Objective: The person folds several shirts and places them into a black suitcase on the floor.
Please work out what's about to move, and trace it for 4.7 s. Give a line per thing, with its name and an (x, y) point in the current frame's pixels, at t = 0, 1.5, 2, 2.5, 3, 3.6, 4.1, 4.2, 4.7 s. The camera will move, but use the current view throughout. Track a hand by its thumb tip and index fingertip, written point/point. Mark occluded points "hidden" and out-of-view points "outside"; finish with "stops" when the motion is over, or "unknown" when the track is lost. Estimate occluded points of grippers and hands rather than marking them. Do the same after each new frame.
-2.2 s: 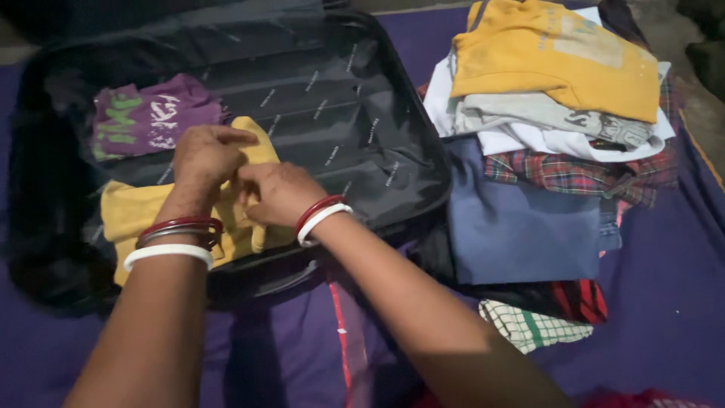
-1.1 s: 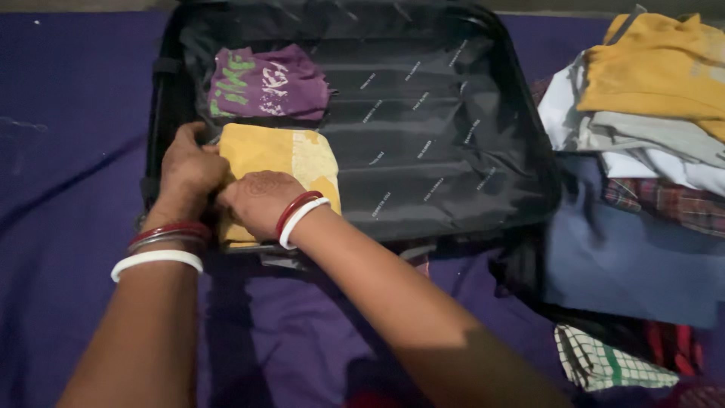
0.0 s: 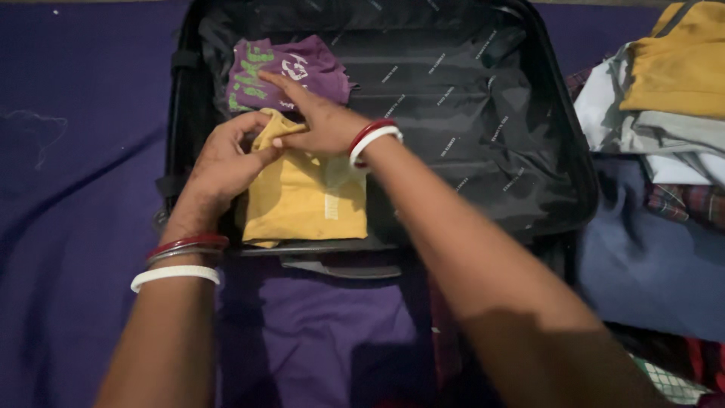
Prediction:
small pale yellow shirt: (306, 187) (389, 156) (389, 171) (393, 173) (395, 174) (405, 163) (441, 76) (419, 91) (382, 55)
left hand: (286, 146)/(286, 130) (347, 180)/(374, 175) (364, 196)/(368, 184) (371, 204)/(370, 196) (366, 179)/(356, 191) (387, 160)/(373, 93) (418, 101)/outside (392, 85)/outside (346, 79)/(336, 5)
right hand: (277, 143)/(261, 70) (446, 166)/(428, 166) (442, 208)/(431, 184) (433, 201)/(435, 196) (430, 168)/(455, 168) (429, 165)/(424, 163) (460, 110)/(440, 103) (461, 98)/(449, 78) (428, 67)/(410, 18)

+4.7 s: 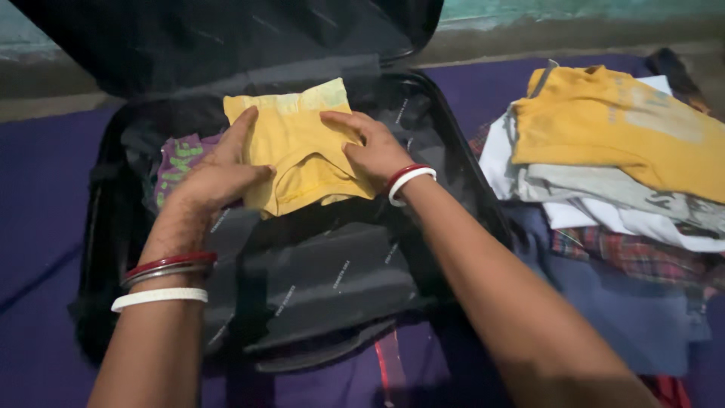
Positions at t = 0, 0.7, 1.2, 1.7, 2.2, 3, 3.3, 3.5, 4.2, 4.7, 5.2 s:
small pale yellow shirt: (300, 147) (285, 145) (284, 151) (290, 145) (324, 139) stops
mustard yellow printed T-shirt: (621, 127) (621, 127) (621, 127) (621, 127) (621, 127) (621, 127) (621, 127) (621, 127) (634, 105) (672, 95) outside
gray printed T-shirt: (617, 193) (617, 193) (617, 193) (617, 193) (617, 193) (617, 193) (617, 193) (617, 193) (617, 193) (617, 193) outside
left hand: (270, 172)/(252, 109) (244, 174)/(229, 111) (289, 158)/(252, 144) (271, 152)/(247, 145) (279, 82)/(285, 102) outside outside/(643, 37) (720, 14)/(671, 64) (668, 133)/(627, 131) (680, 160)/(659, 104) outside/(722, 40)
right hand: (347, 149)/(323, 111) (324, 148)/(314, 118) (307, 148)/(319, 137) (314, 158)/(323, 137) (378, 81)/(371, 101) outside outside outside (719, 128)/(691, 149) outside outside

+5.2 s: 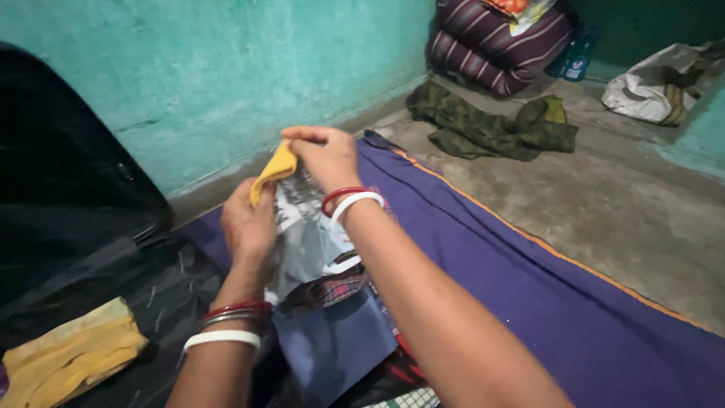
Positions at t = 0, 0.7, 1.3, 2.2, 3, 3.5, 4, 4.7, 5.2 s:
mustard yellow printed T-shirt: (275, 170) (249, 200) (119, 206) outside outside outside outside outside outside
gray printed T-shirt: (304, 232) (327, 262) stops
left hand: (269, 184)/(265, 182) (192, 149)/(223, 149) outside/(43, 141) outside outside outside outside outside outside
right hand: (292, 147)/(285, 137) (233, 169)/(251, 148) (69, 163)/(101, 113) outside outside outside outside outside outside

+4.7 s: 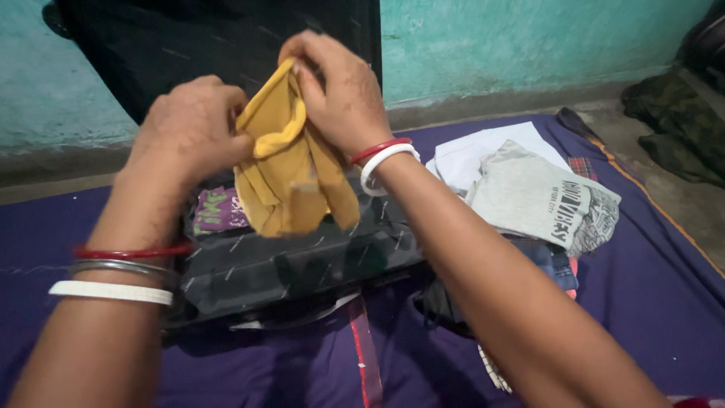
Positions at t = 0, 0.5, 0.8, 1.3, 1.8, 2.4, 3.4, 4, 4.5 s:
mustard yellow printed T-shirt: (289, 159) (285, 147) (263, 152) (241, 124) (232, 151) (285, 221) (295, 229) (293, 218) (278, 211)
left hand: (244, 140)/(238, 117) (146, 54)/(150, 40) (73, 39)/(127, 44) outside/(54, 41) (39, 70)/(71, 69) (154, 130)/(149, 125) (282, 292)/(285, 267) (291, 233)/(280, 228) (234, 254)/(219, 238)
right hand: (298, 71)/(291, 60) (333, 48)/(330, 39) (342, 113)/(325, 94) (393, 48)/(372, 38) (375, 39)/(366, 63) (368, 145)/(359, 151) (315, 283)/(318, 270) (318, 240)/(317, 233) (355, 186)/(348, 177)

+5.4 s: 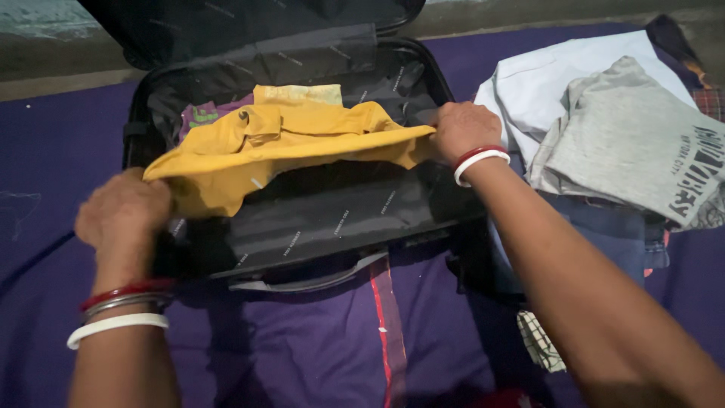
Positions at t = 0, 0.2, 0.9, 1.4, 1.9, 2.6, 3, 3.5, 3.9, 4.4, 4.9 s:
mustard yellow printed T-shirt: (289, 147) (284, 139) (251, 68) (300, 151) (305, 146) (299, 139) (303, 141) (311, 150) (314, 153) (310, 147) (307, 149)
left hand: (154, 181)/(144, 182) (153, 160)/(180, 168) outside/(31, 60) (142, 188)/(146, 203) (180, 183)/(174, 188) (234, 161)/(215, 147) (232, 209)/(239, 198) (235, 212)/(247, 211) (248, 196)/(247, 184) (231, 178)/(226, 167) (212, 192)/(192, 171)
right hand: (428, 139)/(428, 127) (425, 123)/(405, 120) (449, 41)/(431, 22) (448, 155)/(425, 152) (430, 149)/(429, 144) (399, 137)/(402, 119) (396, 172)/(390, 164) (413, 185)/(400, 184) (396, 167)/(397, 163) (405, 150)/(403, 148) (396, 161)/(394, 155)

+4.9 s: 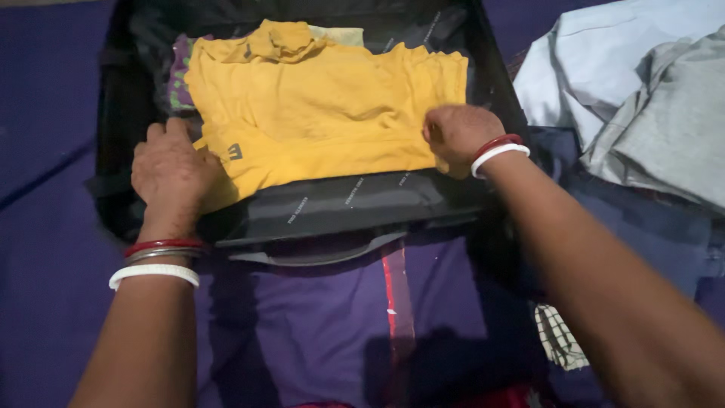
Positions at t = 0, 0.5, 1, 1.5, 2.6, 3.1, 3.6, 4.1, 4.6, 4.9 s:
left hand: (213, 154)/(189, 128) (216, 166)/(171, 151) (214, 171)/(184, 149) (200, 145)/(187, 137) (206, 182)/(222, 176) (211, 161)/(203, 161) (186, 169)/(180, 168) (233, 215)/(236, 175) (218, 188)/(231, 176) (229, 186)/(233, 186)
right hand: (435, 136)/(432, 127) (438, 146)/(441, 140) (269, 153)/(254, 132) (261, 126)/(275, 112) (300, 151)/(287, 151) (279, 165)/(276, 152) (284, 184)/(279, 159) (341, 181)/(329, 156) (388, 163)/(374, 152) (396, 177)/(386, 172)

